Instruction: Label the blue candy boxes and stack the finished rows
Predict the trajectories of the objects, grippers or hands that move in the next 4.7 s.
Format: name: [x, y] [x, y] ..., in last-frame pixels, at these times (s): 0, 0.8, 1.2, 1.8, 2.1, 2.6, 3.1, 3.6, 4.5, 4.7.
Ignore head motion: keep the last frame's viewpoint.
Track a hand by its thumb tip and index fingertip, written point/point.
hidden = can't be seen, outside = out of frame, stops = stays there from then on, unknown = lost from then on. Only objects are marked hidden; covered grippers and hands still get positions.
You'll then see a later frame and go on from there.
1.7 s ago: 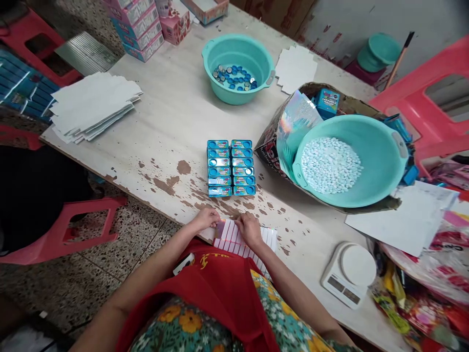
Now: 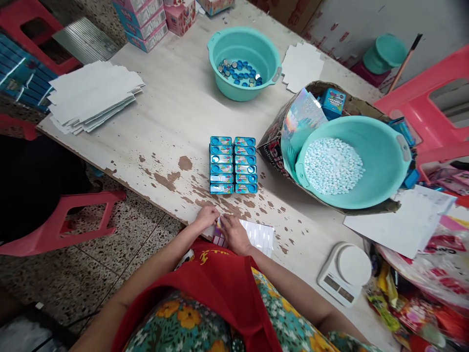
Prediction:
mostly used striped label sheet: [245, 239] [243, 238] [244, 238] [244, 240] [244, 240] [243, 240] [239, 236] [239, 236] [256, 248] [267, 265]
small holographic label: hidden hidden hidden hidden hidden [223, 218] [215, 176] [217, 168] [224, 168] [224, 168]
left hand: [219, 215]/[220, 217] [219, 216]/[220, 219] [218, 215]/[220, 218] [219, 219]/[220, 221] [220, 217]/[221, 219] [218, 207]/[222, 208] [211, 175]/[209, 174] [210, 166]/[207, 164] unknown
right hand: [221, 227]/[218, 219] [224, 217]/[224, 218] [226, 222]/[220, 215] [225, 221]/[225, 215] [224, 226]/[221, 220] [229, 220]/[228, 224] [223, 174]/[224, 177] [229, 167]/[231, 166] [278, 246]/[273, 245] [278, 251]/[274, 247]

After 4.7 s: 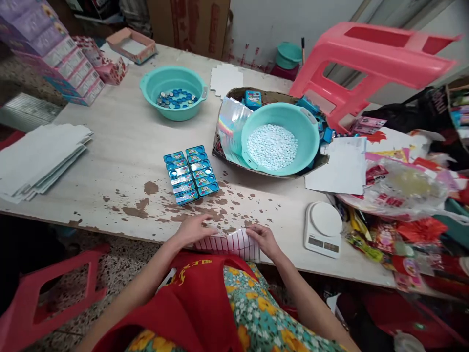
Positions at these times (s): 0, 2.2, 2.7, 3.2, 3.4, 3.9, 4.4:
full holographic label sheet: [232, 123] hidden [223, 120] [226, 183] [205, 205] [202, 244] [203, 237]

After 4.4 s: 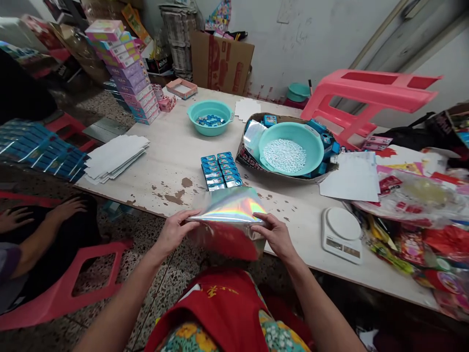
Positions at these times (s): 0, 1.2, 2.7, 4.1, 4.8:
full holographic label sheet: [229, 220] [225, 237] [231, 217] [228, 220] [228, 220]
small holographic label: hidden hidden [249, 210] [208, 168] [212, 168]
left hand: [199, 223]/[201, 212] [206, 221]/[206, 224] [245, 205]/[245, 210] [203, 166]/[203, 165] [225, 193]/[224, 196]
right hand: [253, 226]/[254, 215] [251, 220]/[252, 224] [254, 215]/[251, 211] [213, 163]/[214, 165] [245, 178]/[244, 181]

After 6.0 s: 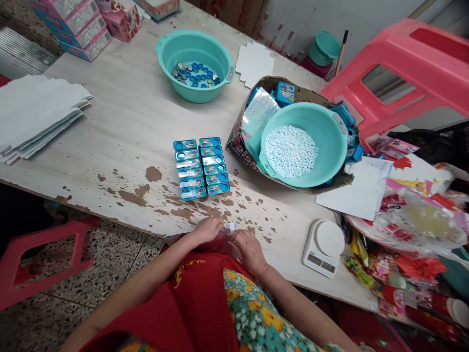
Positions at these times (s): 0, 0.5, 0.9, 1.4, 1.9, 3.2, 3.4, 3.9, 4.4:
full holographic label sheet: [204, 240] [203, 241] [204, 243] [204, 243] [202, 247] stops
small holographic label: hidden hidden hidden [229, 231] [225, 206] [185, 155] stops
left hand: [223, 224]/[221, 231] [223, 224]/[221, 231] [223, 225]/[222, 231] [222, 223]/[221, 229] [222, 208]/[223, 212] [181, 197]/[182, 195] [212, 239]/[214, 239] [216, 224]/[216, 229] [220, 219]/[225, 217]
right hand: [231, 242]/[229, 236] [229, 243]/[226, 235] [229, 235]/[223, 225] [234, 239]/[234, 240] [228, 204]/[231, 208] [209, 164]/[210, 162] [226, 206]/[225, 203] [224, 242]/[219, 231] [231, 222]/[233, 224]

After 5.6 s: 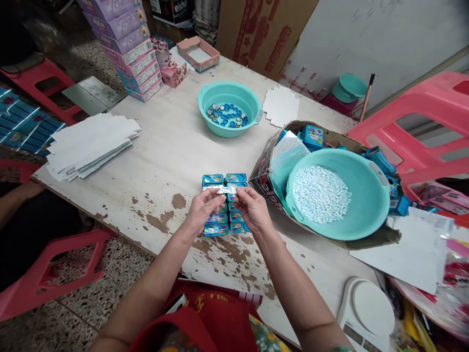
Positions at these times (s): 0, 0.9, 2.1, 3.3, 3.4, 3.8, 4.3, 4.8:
row of blue candy boxes: [215, 205] [215, 205] [215, 205] [215, 204] [214, 207] [179, 206] [124, 178] [124, 178]
row of blue candy boxes: [238, 203] [238, 203] [238, 203] [238, 203] [238, 203] [238, 203] [238, 203] [215, 206]
small holographic label: [227, 190] [227, 199] [208, 182] [213, 177] [212, 178] [166, 181] [106, 158] [106, 158]
left hand: [225, 198]/[224, 192] [220, 202]/[220, 205] [202, 182]/[203, 182] [217, 177]/[215, 175] [218, 177]/[214, 179] [167, 177]/[167, 178] [197, 206]/[205, 215] [190, 206]/[202, 212]
right hand: [239, 189]/[239, 191] [238, 198]/[239, 200] [216, 181]/[215, 182] [217, 244]/[222, 239] [215, 242]/[222, 233] [178, 233]/[188, 215] [232, 163]/[234, 157] [236, 188]/[240, 199]

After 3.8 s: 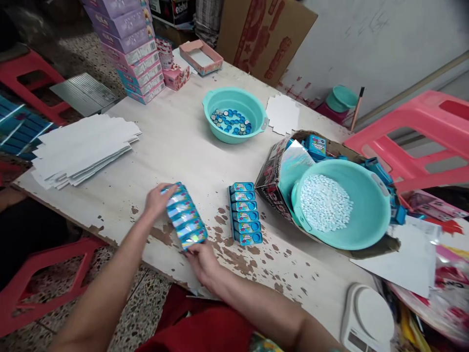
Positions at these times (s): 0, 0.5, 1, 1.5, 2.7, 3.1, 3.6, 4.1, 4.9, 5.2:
full holographic label sheet: [220, 307] [220, 307] [220, 307] [220, 307] [242, 289] [243, 290] [243, 288] [250, 298] [250, 298] [249, 291]
row of blue candy boxes: [185, 216] [125, 185] stops
row of blue candy boxes: [245, 214] [245, 214] [224, 216] [234, 217] stops
small holographic label: [172, 190] [105, 163] stops
small holographic label: hidden hidden hidden hidden hidden hidden [273, 283] [246, 263] [235, 242] [235, 242]
left hand: [175, 186]/[174, 187] [211, 220]/[218, 229] [201, 219]/[211, 224] unknown
right hand: [189, 248]/[197, 227] [246, 174]/[247, 167] [248, 198]/[250, 210] [268, 264]/[256, 255] [265, 292]/[262, 277] [265, 287]/[261, 274] [284, 287]/[283, 289] [257, 265]/[258, 268] [256, 244]/[256, 238] [251, 274]/[255, 257]

